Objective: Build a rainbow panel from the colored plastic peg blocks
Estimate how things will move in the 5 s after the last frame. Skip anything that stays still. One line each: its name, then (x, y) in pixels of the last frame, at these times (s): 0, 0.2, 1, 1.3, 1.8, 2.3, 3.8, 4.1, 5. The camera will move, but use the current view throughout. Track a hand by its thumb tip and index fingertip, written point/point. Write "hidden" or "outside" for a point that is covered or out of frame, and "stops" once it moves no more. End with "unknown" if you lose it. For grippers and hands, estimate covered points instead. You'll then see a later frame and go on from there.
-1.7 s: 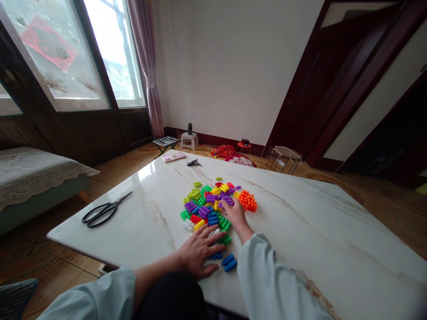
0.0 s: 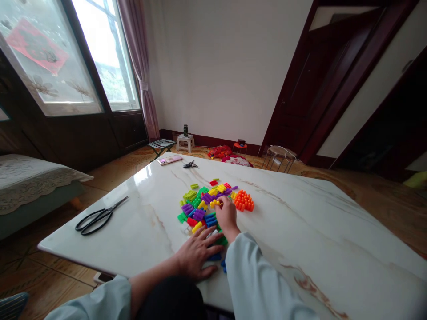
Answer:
yellow peg block: (215, 204) (237, 206) stops
yellow peg block: (223, 205) (223, 205) (223, 205) (223, 205) (223, 205) (223, 205) (248, 211) stops
right hand: (220, 205)/(217, 202) (240, 208)/(239, 206) (238, 212)/(239, 211) (239, 210)/(241, 213) (239, 217)/(235, 211) (231, 201)/(230, 202) (253, 213)/(249, 207) (250, 211)/(249, 207) (238, 203)/(237, 201)

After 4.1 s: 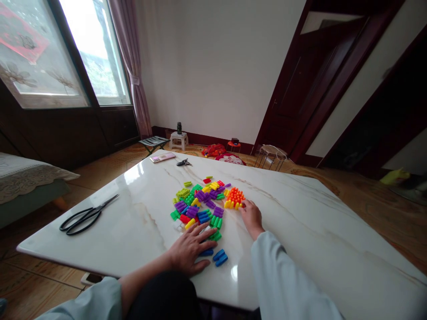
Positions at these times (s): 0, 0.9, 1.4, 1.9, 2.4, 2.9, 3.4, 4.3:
left hand: (207, 265)/(219, 245) (209, 263)/(220, 241) (211, 189)/(219, 182) (213, 191)/(220, 186) (219, 192)/(218, 184) (215, 188)/(218, 182) (216, 208)/(216, 203) (220, 187)/(224, 186)
right hand: (242, 208)/(241, 204) (230, 200)/(229, 197) (224, 230)/(221, 228) (222, 238)/(219, 236) (220, 238)/(217, 237) (221, 236)/(219, 234) (226, 230)/(225, 222) (223, 236)/(221, 232)

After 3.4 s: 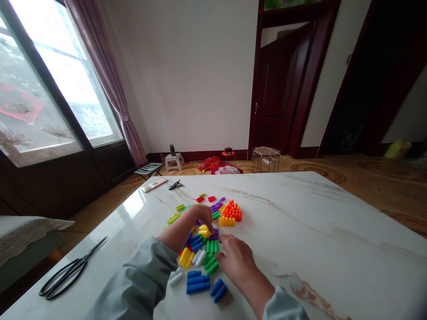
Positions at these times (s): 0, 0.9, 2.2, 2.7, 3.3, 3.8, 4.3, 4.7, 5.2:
yellow peg block: hidden (216, 203) (211, 215) (210, 234) (241, 219) (240, 220) stops
yellow peg block: hidden (208, 232) (208, 232) (208, 232) (208, 232) (208, 232) (208, 232) (206, 230) (213, 224)
left hand: (210, 228)/(210, 223) (212, 204)/(217, 201) (215, 213)/(209, 217) (217, 220)/(215, 233) (199, 233)/(200, 220) (197, 236)/(198, 223) (196, 233)/(200, 223) (197, 229)/(198, 226) (201, 226)/(204, 225)
right hand: (220, 254)/(219, 244) (216, 263)/(215, 257) (218, 238)/(216, 217) (212, 234)/(215, 217) (248, 218)/(247, 216) (246, 220)/(244, 217) (246, 217)/(242, 210) (209, 237)/(204, 226) (212, 224)/(212, 223)

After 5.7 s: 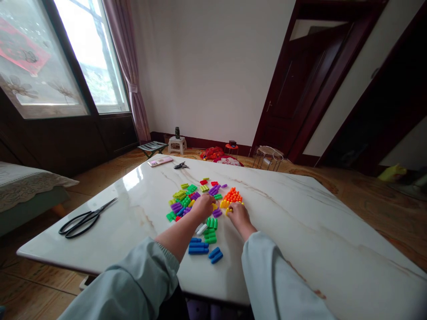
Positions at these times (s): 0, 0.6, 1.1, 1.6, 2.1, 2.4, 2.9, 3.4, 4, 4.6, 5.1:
yellow peg block: (214, 206) (214, 206) (220, 208) (236, 213) (230, 212) (231, 210) hidden hidden hidden hidden hidden
yellow peg block: hidden hidden hidden (202, 203) (202, 203) (202, 203) (202, 202) (222, 199) (242, 204) (239, 207) (239, 208)
left hand: (210, 206)/(216, 204) (210, 207)/(216, 204) (215, 207)/(222, 203) (219, 222)/(226, 222) (209, 209)/(215, 210) (200, 206)/(210, 199) (198, 206)/(206, 203) (218, 203)/(219, 197) (206, 201)/(209, 199) (183, 225)/(183, 219) (186, 229)/(189, 223)
right hand: (231, 212)/(228, 209) (227, 216)/(223, 211) (220, 212)/(218, 206) (240, 215)/(238, 211) (236, 212)/(234, 212) (231, 219)/(228, 218) (226, 215)/(225, 214) (218, 200)/(222, 200) (244, 205)/(243, 203) (243, 210)/(242, 205) (242, 205)/(240, 202)

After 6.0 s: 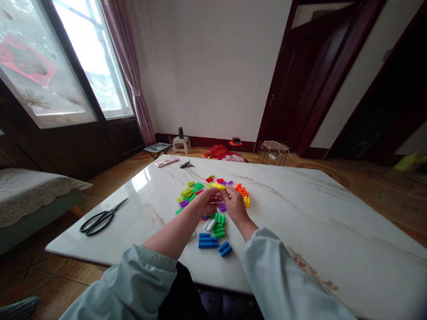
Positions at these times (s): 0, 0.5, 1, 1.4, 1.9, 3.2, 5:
long yellow peg block: (218, 187) (232, 186) (246, 208) (245, 206) (243, 205) hidden (248, 206)
yellow peg block: hidden hidden hidden hidden (200, 202) (224, 188) (230, 209)
left hand: (221, 189)/(220, 196) (228, 195)/(227, 197) (219, 189)/(219, 190) (214, 190)/(216, 190) (193, 194)/(196, 192) (225, 190)/(220, 188) (220, 211)/(224, 206)
right hand: (221, 189)/(217, 186) (236, 187)/(235, 186) (253, 210)/(252, 209) (250, 208)/(250, 207) (248, 200)/(247, 197) (227, 193)/(230, 189) (233, 215)/(228, 212)

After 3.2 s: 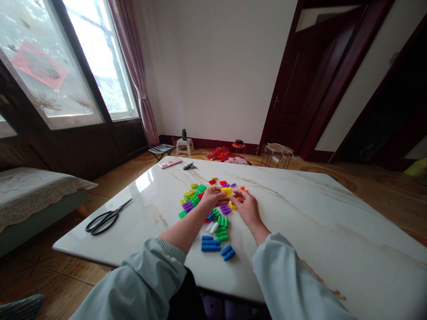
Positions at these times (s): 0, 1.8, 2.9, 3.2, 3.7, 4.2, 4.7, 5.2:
yellow peg block: (227, 191) (233, 212) (235, 208) (235, 208) (235, 208) hidden hidden hidden
short blue peg block: (228, 252) (228, 252) (228, 252) (223, 250) (222, 240) (221, 230) (220, 222) (220, 223)
green peg block: (222, 236) (222, 236) (222, 236) (222, 236) (222, 236) (222, 236) (218, 213) (218, 215)
left hand: (229, 193)/(223, 190) (223, 214)/(227, 209) (190, 221)/(190, 217) (189, 232)/(189, 227) (195, 221)/(199, 215) (200, 208)/(204, 202) (203, 209)/(212, 202) (213, 212)/(220, 208)
right hand: (230, 195)/(233, 192) (235, 219)/(231, 214) (232, 260)/(234, 257) (227, 259)/(225, 260) (222, 234)/(216, 232) (229, 215)/(222, 202) (228, 217)/(221, 211) (223, 222)/(219, 214)

